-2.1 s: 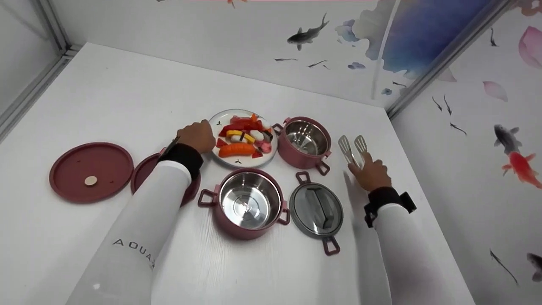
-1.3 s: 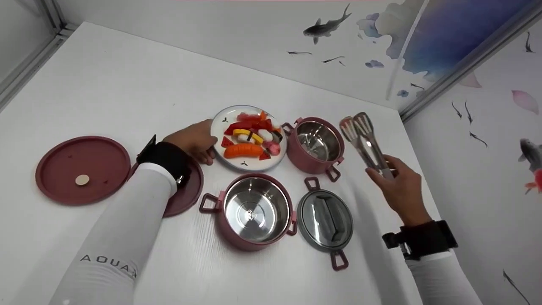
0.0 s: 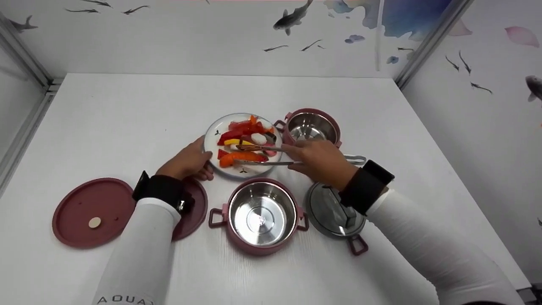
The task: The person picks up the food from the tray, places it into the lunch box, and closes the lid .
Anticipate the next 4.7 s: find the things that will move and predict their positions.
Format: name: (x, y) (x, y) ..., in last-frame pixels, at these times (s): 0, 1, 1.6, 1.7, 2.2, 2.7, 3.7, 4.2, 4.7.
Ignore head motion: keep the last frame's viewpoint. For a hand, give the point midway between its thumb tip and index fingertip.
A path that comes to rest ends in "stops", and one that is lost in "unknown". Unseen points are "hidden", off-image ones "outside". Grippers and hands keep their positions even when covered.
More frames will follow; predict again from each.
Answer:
metal tongs: (292, 157) (341, 139) (346, 141) (346, 139) (295, 152) (284, 152) (297, 153) (339, 144) (341, 143)
orange salmon sushi: (241, 158) (299, 116) (306, 134) stops
yellow egg sushi with black band: (239, 144) (239, 144) (239, 144) (239, 144) (239, 144) (239, 144) (251, 137) (302, 123) (302, 137)
right hand: (288, 161) (348, 145) (352, 145) (350, 144) (302, 158) (285, 160) (305, 161) (351, 156) (350, 153)

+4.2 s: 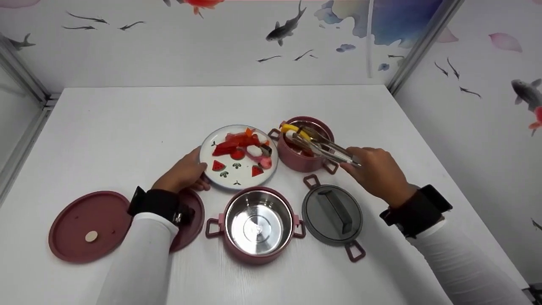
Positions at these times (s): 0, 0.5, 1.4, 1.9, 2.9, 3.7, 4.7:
metal tongs: (334, 152) (335, 151) (294, 160) (292, 161) (320, 150) (342, 146) (304, 171)
yellow egg sushi with black band: (296, 133) (296, 148) stops
magenta and white sushi: (254, 152) (254, 152) (254, 152) (255, 150) (275, 133) (313, 144) (313, 144)
right hand: (346, 163) (344, 160) (297, 166) (293, 167) (331, 159) (349, 155) (309, 179)

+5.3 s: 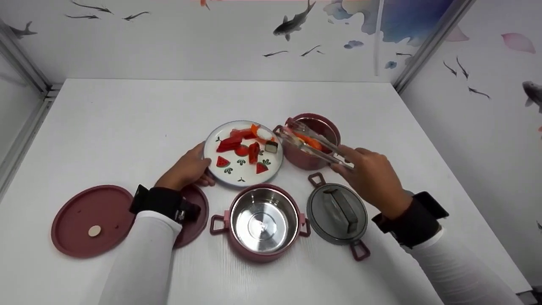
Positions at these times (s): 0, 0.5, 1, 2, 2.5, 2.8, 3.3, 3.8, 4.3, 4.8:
metal tongs: (324, 149) (347, 143) (315, 158) (308, 158) (314, 184) (313, 214) (309, 190) (301, 163) (299, 157) (297, 158)
small round pink sushi: (288, 134) (308, 131) stops
cucumber maki roll: (271, 147) (271, 147) (271, 147) (271, 149) (268, 168) (243, 226) stops
right hand: (338, 161) (356, 153) (321, 165) (314, 168) (330, 195) (324, 221) (319, 198) (304, 170) (302, 165) (297, 164)

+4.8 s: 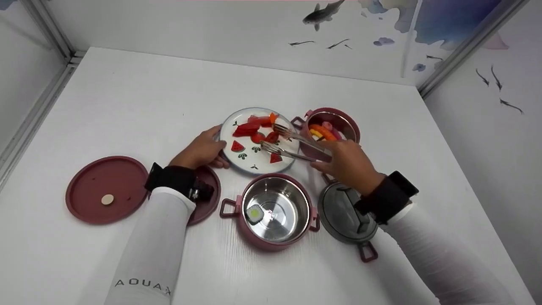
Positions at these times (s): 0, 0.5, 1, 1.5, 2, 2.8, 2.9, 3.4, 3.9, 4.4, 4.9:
metal tongs: (315, 152) (322, 164) (321, 207) (326, 207) (328, 190) (318, 143) (319, 144) (314, 145) (320, 158) (326, 216) (327, 216)
dark red meat slice: (272, 139) (274, 146) (267, 191) (276, 193) (285, 221) stops
orange shrimp sushi with white rice: (279, 122) (279, 122) (279, 122) (279, 122) (279, 122) (279, 122) (280, 124) (280, 126) (278, 136) (276, 191) (269, 202)
right hand: (314, 158) (330, 173) (333, 213) (337, 214) (336, 196) (323, 151) (318, 150) (314, 152) (327, 168) (343, 224) (340, 225)

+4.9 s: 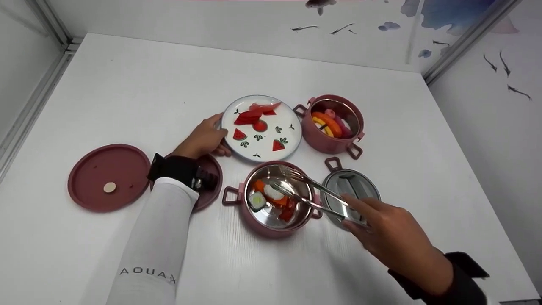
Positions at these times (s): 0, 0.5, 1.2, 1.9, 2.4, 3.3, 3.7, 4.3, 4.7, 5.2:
metal tongs: (332, 202) (320, 144) (312, 118) (308, 117) (318, 131) (333, 210) (331, 180) (307, 125) stops
pink fish sushi: (265, 108) (265, 108) (265, 108) (266, 108) (274, 112) (274, 190) (267, 196) stops
right hand: (345, 212) (330, 154) (318, 125) (309, 125) (330, 141) (351, 219) (345, 189) (312, 135) stops

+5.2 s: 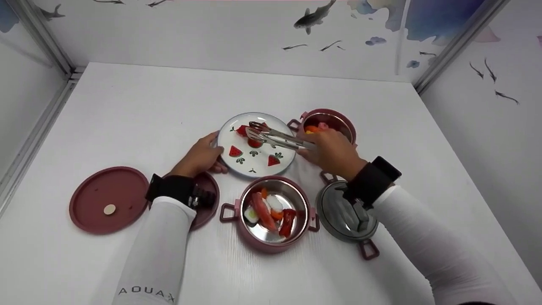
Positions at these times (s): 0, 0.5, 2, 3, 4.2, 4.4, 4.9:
metal tongs: (298, 142) (316, 168) (375, 156) (384, 148) (382, 150) (382, 152) (384, 143)
red tuna sushi: (252, 130) (261, 148) (273, 232) stops
smaller round maroon lid: (189, 201) (189, 201) (189, 201) (189, 201) (189, 201) (187, 203) (192, 187)
left hand: (227, 139) (228, 141) (228, 141) (228, 141) (172, 177) (167, 182) (171, 172)
right hand: (302, 150) (330, 180) (387, 173) (388, 157) (385, 159) (388, 154) (348, 151)

